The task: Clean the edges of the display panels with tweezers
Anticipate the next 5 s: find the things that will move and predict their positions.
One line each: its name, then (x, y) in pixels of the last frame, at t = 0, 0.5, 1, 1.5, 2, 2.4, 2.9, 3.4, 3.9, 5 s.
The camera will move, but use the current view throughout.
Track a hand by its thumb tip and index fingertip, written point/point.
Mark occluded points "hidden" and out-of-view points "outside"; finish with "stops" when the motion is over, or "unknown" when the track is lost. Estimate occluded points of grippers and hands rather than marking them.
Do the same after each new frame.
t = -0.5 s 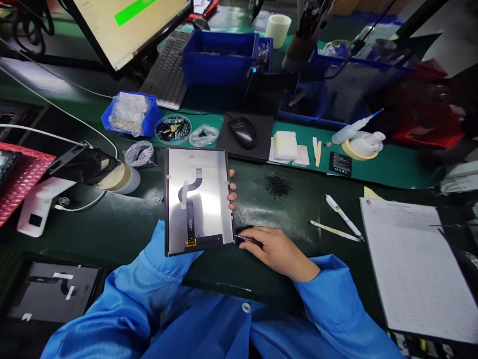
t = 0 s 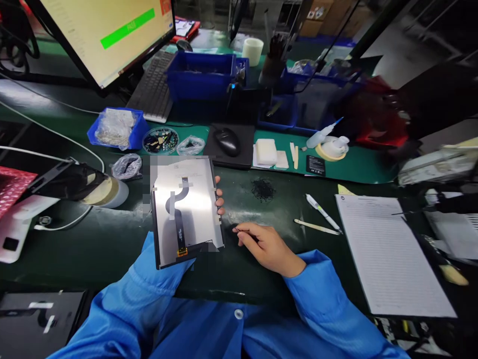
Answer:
silver-backed display panel with flex cable: (185, 210) (187, 220) (186, 215) (186, 216) (187, 214) (182, 209) (183, 208) (179, 213) (183, 216) (200, 228)
black metal tweezers: (240, 230) (267, 203) (267, 192) (268, 192) (271, 186) (272, 186) (280, 196) (261, 228) (277, 236) (277, 236)
left hand: (192, 183)/(218, 179) (204, 181)/(220, 183) (203, 180)/(219, 181) (199, 181)/(218, 181) (196, 181)/(217, 180) (188, 180)/(210, 175) (189, 180)/(209, 174) (180, 188)/(200, 181) (189, 191)/(205, 183) (203, 194)/(227, 195)
right hand: (241, 234)/(232, 233) (273, 207)/(266, 210) (271, 195)/(265, 199) (271, 193)/(264, 196) (275, 189)/(270, 184) (272, 189)/(272, 186) (273, 205)/(272, 201) (245, 241)/(244, 234) (216, 248)/(216, 256) (241, 256)/(236, 260)

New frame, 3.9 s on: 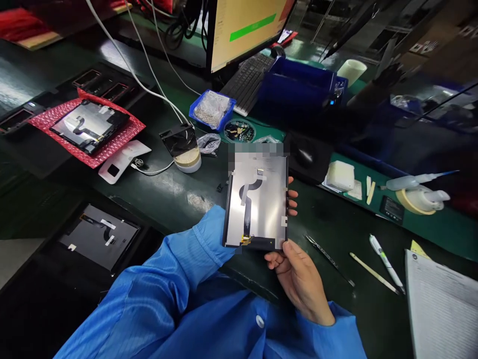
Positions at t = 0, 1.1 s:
silver-backed display panel with flex cable: (257, 200) (273, 217)
left hand: (272, 181)/(293, 179) (285, 189)/(314, 198)
right hand: (284, 241)/(276, 248) (312, 258)/(299, 260)

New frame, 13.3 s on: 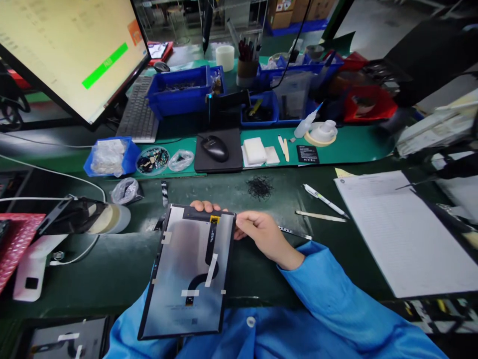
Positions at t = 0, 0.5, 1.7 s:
silver-backed display panel with flex cable: (190, 271) (209, 277) (211, 279)
left hand: (173, 227)/(197, 212) (183, 224)/(209, 217) (182, 226)/(210, 217)

